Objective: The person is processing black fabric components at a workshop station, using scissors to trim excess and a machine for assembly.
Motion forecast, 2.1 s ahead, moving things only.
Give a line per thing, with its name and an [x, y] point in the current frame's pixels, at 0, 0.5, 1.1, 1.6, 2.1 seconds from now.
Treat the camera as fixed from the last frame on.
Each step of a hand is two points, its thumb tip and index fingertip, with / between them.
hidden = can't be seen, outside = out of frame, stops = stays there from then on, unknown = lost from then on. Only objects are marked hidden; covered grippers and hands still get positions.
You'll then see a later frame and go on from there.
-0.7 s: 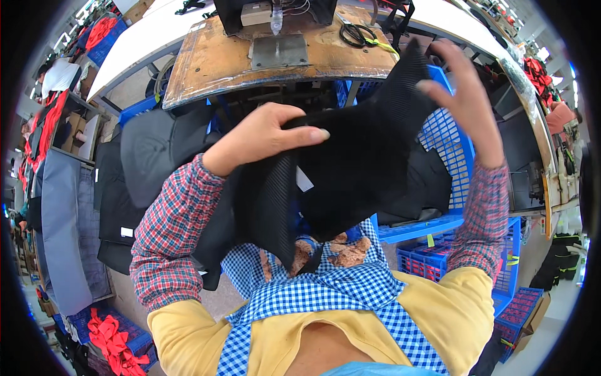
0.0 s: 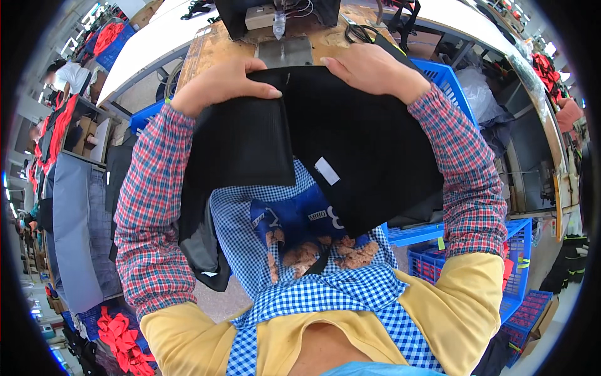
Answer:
black fabric panel with white label: [366, 146] [359, 112] [346, 97] [349, 93] [427, 93]
black fabric panel with white label: [235, 150] [232, 113] [229, 102] [228, 100] [212, 137]
left hand: [275, 92]/[261, 83] [273, 61]/[266, 58] [267, 51]/[267, 48] [268, 48]/[268, 48] [231, 60]/[229, 57]
right hand: [329, 65]/[346, 70] [313, 37]/[324, 41] [311, 28]/[316, 33] [313, 25]/[319, 30] [421, 9]/[431, 15]

